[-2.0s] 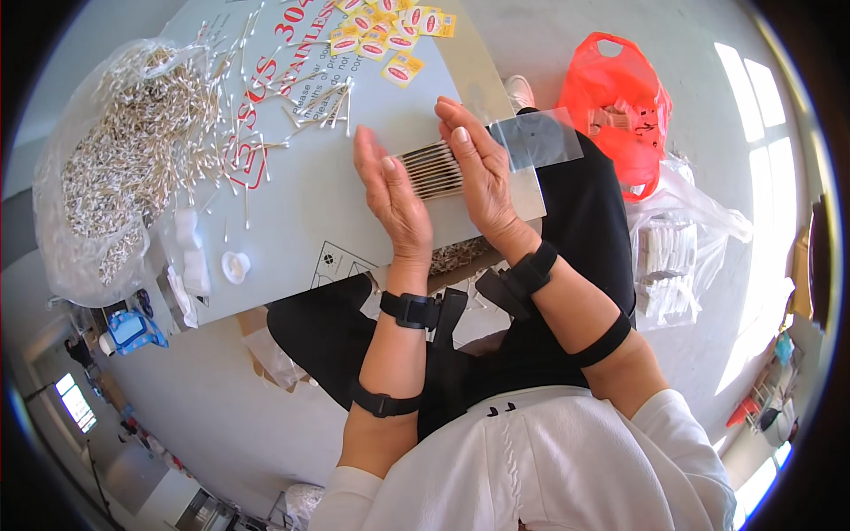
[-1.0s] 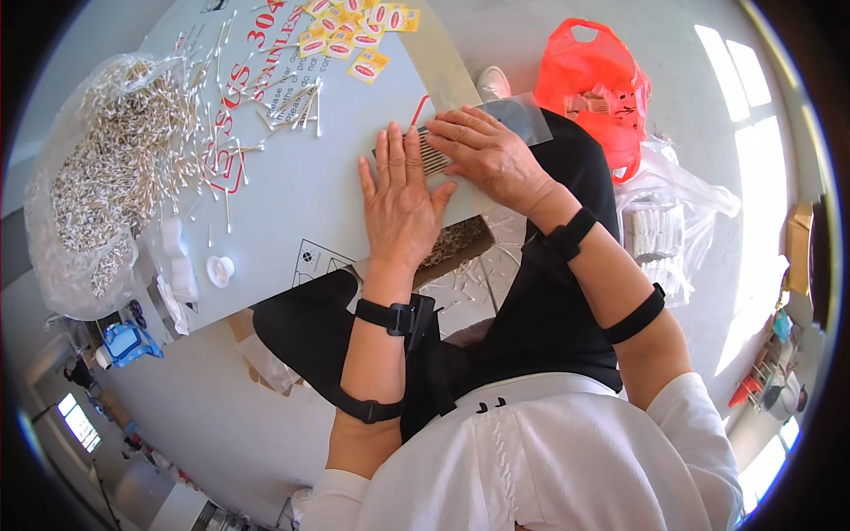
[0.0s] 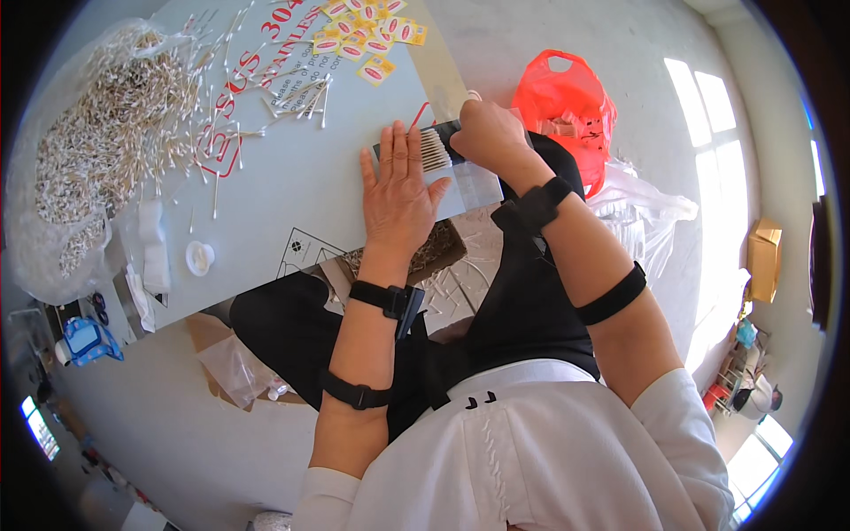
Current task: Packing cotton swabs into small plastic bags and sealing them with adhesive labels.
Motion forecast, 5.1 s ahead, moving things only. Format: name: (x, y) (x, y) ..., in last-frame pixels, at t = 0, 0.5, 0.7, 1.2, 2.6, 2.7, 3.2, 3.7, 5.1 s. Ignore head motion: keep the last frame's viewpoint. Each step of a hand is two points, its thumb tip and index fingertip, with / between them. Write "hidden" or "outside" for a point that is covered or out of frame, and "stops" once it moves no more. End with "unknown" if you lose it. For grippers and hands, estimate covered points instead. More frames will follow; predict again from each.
bunch of cotton swabs: (425, 151) (452, 143) (454, 144) (442, 144) (466, 138) (470, 137) (457, 144) stops
small clear plastic bag: (475, 137) (473, 138) (473, 138) (471, 140) (491, 133) (502, 134) (488, 134) (490, 132) (497, 130)
left hand: (446, 178)/(415, 126) (468, 172)/(439, 120) (472, 168)/(443, 118) (428, 134)/(396, 101) (439, 137)/(408, 103) (466, 159)/(431, 113) (474, 170)/(427, 123) (480, 182)/(433, 133) (467, 178)/(425, 127)
right hand: (464, 136)/(467, 129) (461, 138)/(471, 136) (459, 137)/(471, 136) (460, 142)/(469, 142) (503, 110)/(511, 110) (524, 111)/(526, 114) (480, 119)/(475, 127) (481, 134)/(479, 147) (480, 118)/(474, 130)

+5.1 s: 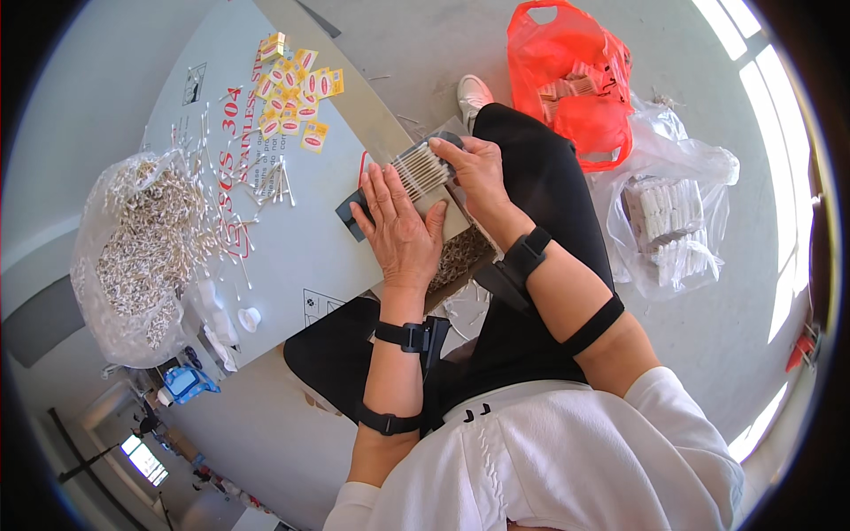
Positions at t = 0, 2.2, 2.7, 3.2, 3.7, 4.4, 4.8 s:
left hand: (444, 202)/(384, 168) (447, 214)/(386, 181) (435, 201)/(372, 173) (437, 200)/(372, 172) (449, 212)/(392, 175) (297, 204)/(285, 198) (334, 144)/(317, 143)
right hand: (431, 138)/(432, 152) (448, 158)/(461, 171) (440, 135)/(443, 146) (430, 139)/(432, 145) (448, 155)/(464, 168) (470, 133)/(470, 139) (457, 138)/(464, 140)

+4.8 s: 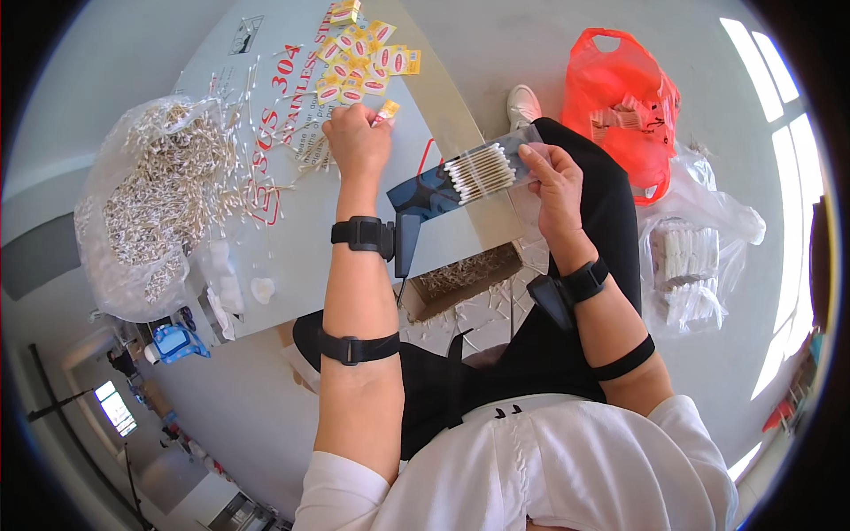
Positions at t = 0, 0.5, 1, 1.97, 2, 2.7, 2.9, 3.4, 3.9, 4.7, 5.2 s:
bunch of cotton swabs: (479, 173) (480, 169) (482, 172) (483, 172) (483, 172) (481, 172) (482, 173) (483, 171) (481, 172) (459, 179) (459, 179)
yellow label: (386, 113) (460, 186) (458, 182) (477, 172) (477, 172) (475, 173) (475, 174) (480, 169) (481, 172) (471, 174) (471, 174)
left hand: (389, 125)/(371, 121) (456, 190)/(440, 178) (442, 184)/(435, 180) (453, 192)/(443, 170) (455, 198)/(445, 174) (471, 210)/(447, 168) (475, 208)/(447, 167) (487, 221)/(467, 174) (359, 190)/(341, 181) (311, 175)/(304, 167) (341, 151)/(337, 151)
right hand: (522, 146)/(525, 150) (495, 159)/(501, 160) (496, 159)/(499, 161) (502, 149)/(500, 156) (502, 149)/(499, 156) (499, 150)/(498, 156) (501, 145)/(498, 151) (500, 153)/(501, 159) (544, 141)/(557, 131) (405, 210)/(401, 210) (405, 215)/(401, 213)

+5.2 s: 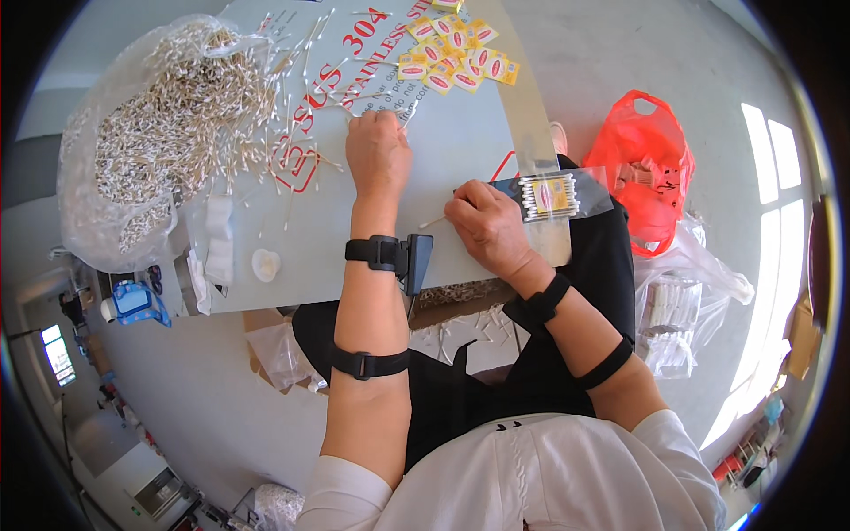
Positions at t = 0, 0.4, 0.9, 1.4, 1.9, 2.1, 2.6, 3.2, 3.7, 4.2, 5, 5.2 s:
bunch of cotton swabs: (388, 117) (410, 168) (436, 173) (431, 166) (425, 161) (438, 168) (436, 181) (434, 185) (447, 186) (442, 194) stops
left hand: (400, 133)/(396, 132) (414, 175)/(406, 163) (423, 178)/(418, 174) (449, 197)/(418, 151) (435, 169)/(394, 130) (451, 190)/(427, 144) (435, 215)/(421, 183) (428, 207)/(419, 181) (453, 218)/(436, 176) (407, 185)/(393, 158) (361, 159)/(356, 157) (408, 246)/(404, 243)
right hand: (460, 217)/(458, 214) (465, 221)/(462, 218) (461, 232)/(459, 230) (458, 235)/(460, 229) (478, 216)/(476, 207) (483, 208)/(484, 196) (478, 201)/(479, 187) (467, 191)/(468, 188) (470, 180)/(466, 171) (466, 173)/(457, 151) (480, 180)/(474, 171) (486, 178)/(480, 169)

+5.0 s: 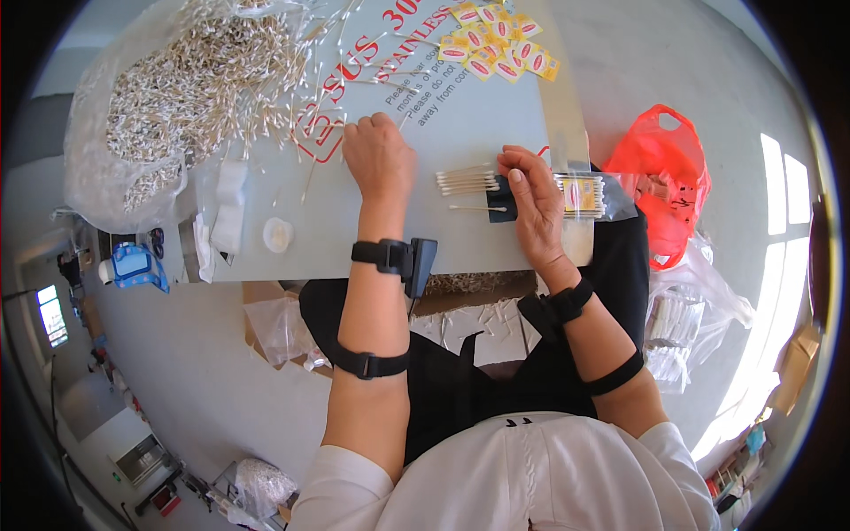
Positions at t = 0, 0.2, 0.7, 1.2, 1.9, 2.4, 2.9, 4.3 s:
left hand: (390, 135)/(385, 132) (431, 229)/(428, 225) (369, 128)/(350, 137) (356, 125)/(336, 108) (438, 133)/(431, 130) (438, 146)/(428, 136) (449, 144)/(442, 137) (446, 178)/(450, 167)
right hand: (513, 170)/(508, 160) (520, 169)/(514, 159) (516, 171)/(511, 162) (518, 173)/(512, 163) (510, 174)/(508, 163) (509, 174)/(508, 162) (509, 175)/(508, 164) (529, 162)/(516, 145)

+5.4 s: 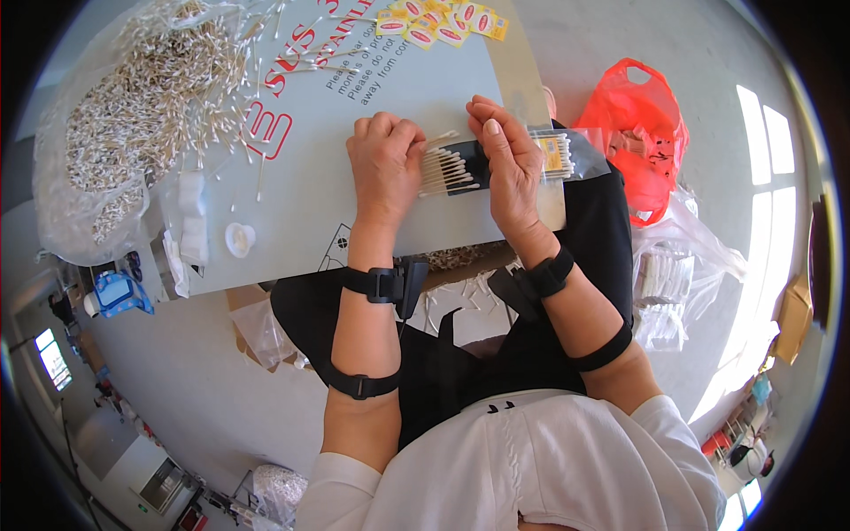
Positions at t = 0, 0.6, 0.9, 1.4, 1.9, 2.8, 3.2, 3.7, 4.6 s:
bunch of cotton swabs: (442, 170) (451, 167) (439, 174) (459, 165) (447, 161) (443, 169) (448, 167) stops
left hand: (418, 143)/(417, 141) (465, 183)/(426, 131) (400, 165)/(372, 129) (484, 205)/(446, 145) (466, 212)/(425, 142) (352, 170)/(347, 135) (455, 191)/(412, 130) (472, 206)/(420, 145) unknown
right hand: (491, 121)/(475, 109) (495, 131)/(475, 108) (488, 138)/(473, 112) (507, 129)/(482, 109) unknown

